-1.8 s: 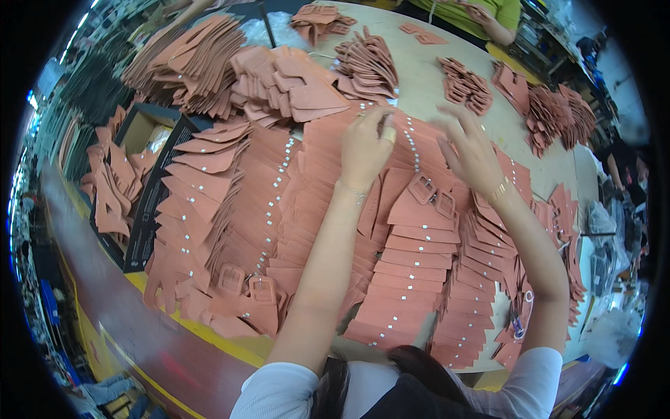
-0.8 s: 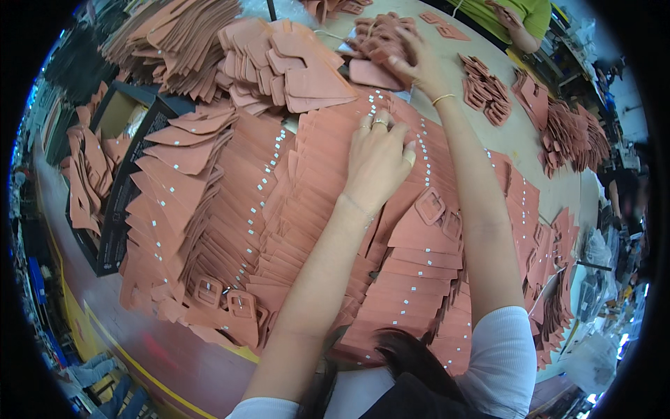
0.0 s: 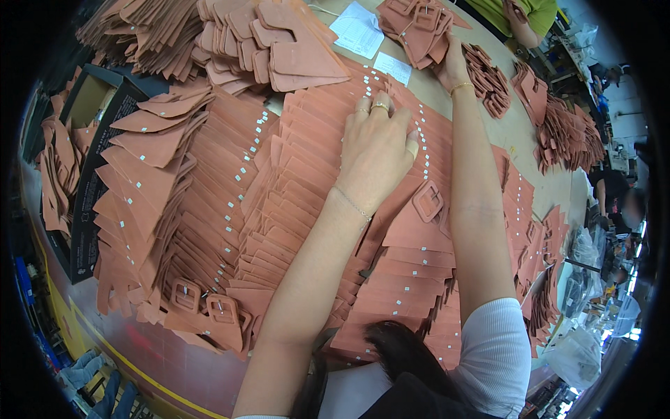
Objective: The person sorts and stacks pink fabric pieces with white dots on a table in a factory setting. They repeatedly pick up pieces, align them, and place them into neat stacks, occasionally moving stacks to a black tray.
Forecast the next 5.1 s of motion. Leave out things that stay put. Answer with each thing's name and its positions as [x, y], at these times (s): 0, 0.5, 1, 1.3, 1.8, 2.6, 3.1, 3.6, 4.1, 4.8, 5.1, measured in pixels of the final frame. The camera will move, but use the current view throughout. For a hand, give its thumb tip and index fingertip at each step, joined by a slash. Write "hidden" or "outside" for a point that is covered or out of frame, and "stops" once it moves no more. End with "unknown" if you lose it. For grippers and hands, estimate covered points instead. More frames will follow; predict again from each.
stack of pink buckled pieces: [417, 28] [418, 30] [418, 35] [418, 39] [419, 45] stops
left hand: [409, 133]/[402, 116] [410, 132]/[403, 115] [403, 123]/[398, 101] [402, 118]/[393, 94] [388, 104]/[382, 83] [379, 91]/[376, 74] [380, 94]/[376, 75] [393, 110]/[390, 92] [401, 124]/[395, 107] [410, 130]/[406, 112] [413, 132]/[407, 113]
right hand: [450, 32]/[432, 28] [449, 30]/[432, 28] [430, 37]/[423, 41] [446, 88]/[441, 84] [483, 227]/[482, 207] [461, 285]/[465, 266] [446, 316]/[460, 294] [432, 325]/[457, 302] [433, 327]/[457, 305] [438, 325]/[459, 305] [445, 329]/[464, 310]

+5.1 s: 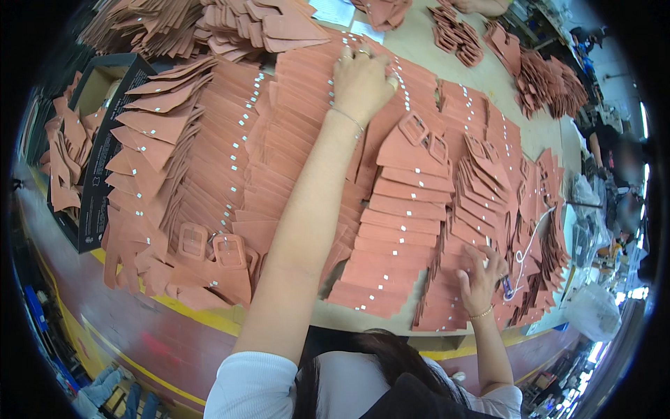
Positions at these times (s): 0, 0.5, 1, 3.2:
stack of pink buckled pieces: [385, 12] outside [389, 6] hidden
right hand: [456, 268]/[471, 244] [381, 3]/outside [404, 4]/outside [392, 4]/outside

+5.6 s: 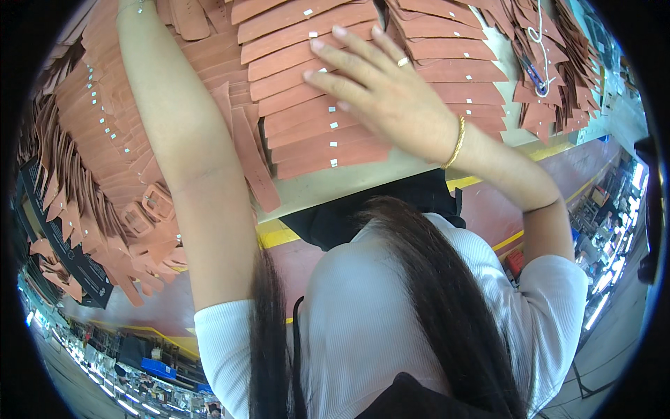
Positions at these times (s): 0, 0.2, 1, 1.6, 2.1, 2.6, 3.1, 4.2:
right hand: [346, 101]/[316, 76] [344, 154]/[317, 130] [339, 190]/[321, 177] [342, 192]/[325, 183] [348, 191]/[328, 179] [342, 191]/[327, 184] [339, 192]/[327, 183] [476, 145]/[476, 139]

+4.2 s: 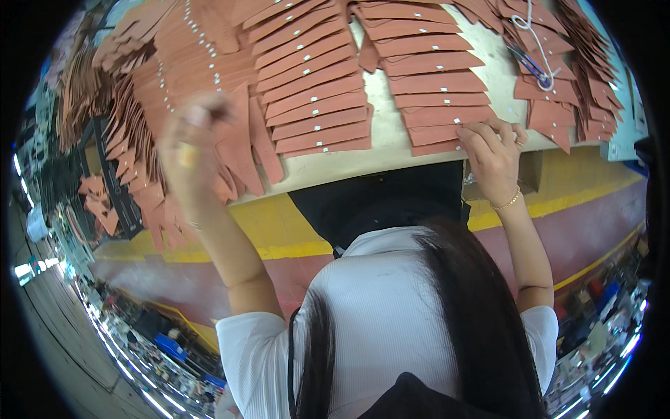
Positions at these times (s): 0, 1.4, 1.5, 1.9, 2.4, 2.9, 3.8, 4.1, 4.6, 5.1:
pink piece with two buckles: [322, 138] [317, 129] [317, 142] [318, 154] [174, 162] [194, 155] [184, 165] stops
pink piece with two buckles: [326, 148] [326, 148] [326, 148] [326, 148] [326, 148] [326, 148] [326, 148] [327, 137] [330, 137] [329, 127]
left hand: [201, 109]/[216, 98] [298, 166]/[306, 135] [295, 166]/[306, 140] [308, 164]/[309, 150] [161, 189]/[166, 189] [183, 169]/[189, 175] [293, 155]/[278, 147] [287, 152]/[278, 145] [279, 121]/[293, 130] [267, 115]/[284, 119]
right hand: [468, 140]/[465, 131] [359, 152]/[350, 145] [344, 169]/[335, 161] [348, 186]/[339, 174] [369, 169]/[366, 163] [365, 181]/[364, 174] [405, 160]/[403, 146] [365, 148]/[366, 146] [350, 145]/[349, 144] [348, 126]/[339, 126]

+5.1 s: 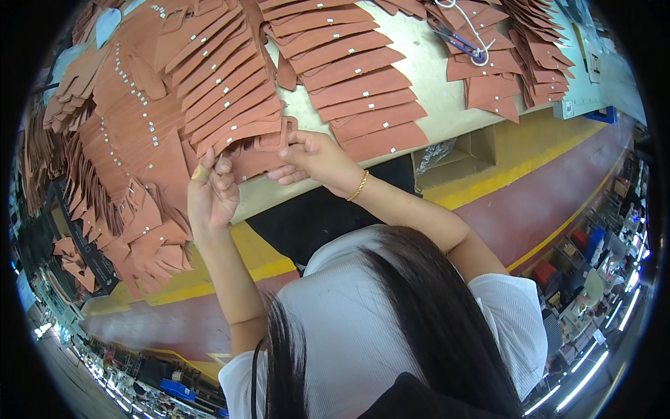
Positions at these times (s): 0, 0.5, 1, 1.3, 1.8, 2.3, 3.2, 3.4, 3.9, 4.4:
pink piece with two buckles: [260, 154] [255, 157] [263, 160] [269, 165] stops
left hand: [203, 153]/[218, 154] [212, 155]/[225, 155] [225, 160]/[239, 161] [229, 161]/[239, 163] [236, 157]/[244, 155] [239, 157]/[247, 154] [235, 161]/[244, 162] stops
right hand: [278, 148]/[272, 149] [284, 137]/[289, 126] [303, 155]/[304, 152] [337, 86]/[334, 74] [320, 67]/[325, 32] [324, 68]/[330, 43] [321, 75]/[329, 51] stops

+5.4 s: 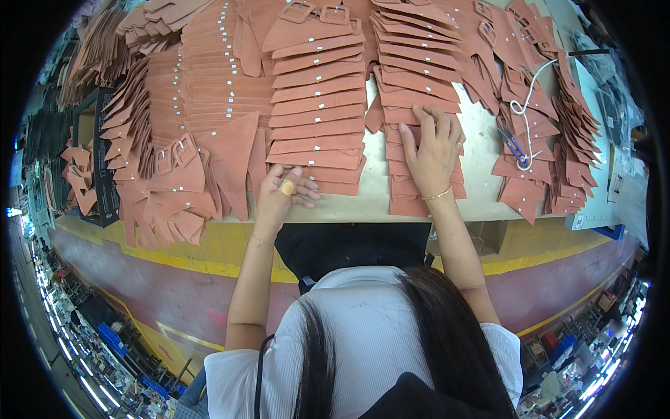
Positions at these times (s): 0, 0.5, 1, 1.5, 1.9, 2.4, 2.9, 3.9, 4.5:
right hand: [406, 128]/[417, 110] [453, 114]/[442, 95] [443, 133]/[435, 116] [429, 145]/[424, 132] [427, 145]/[424, 132] [430, 143]/[425, 132] [430, 142]/[426, 132] [433, 144]/[427, 135] [438, 149]/[428, 120]

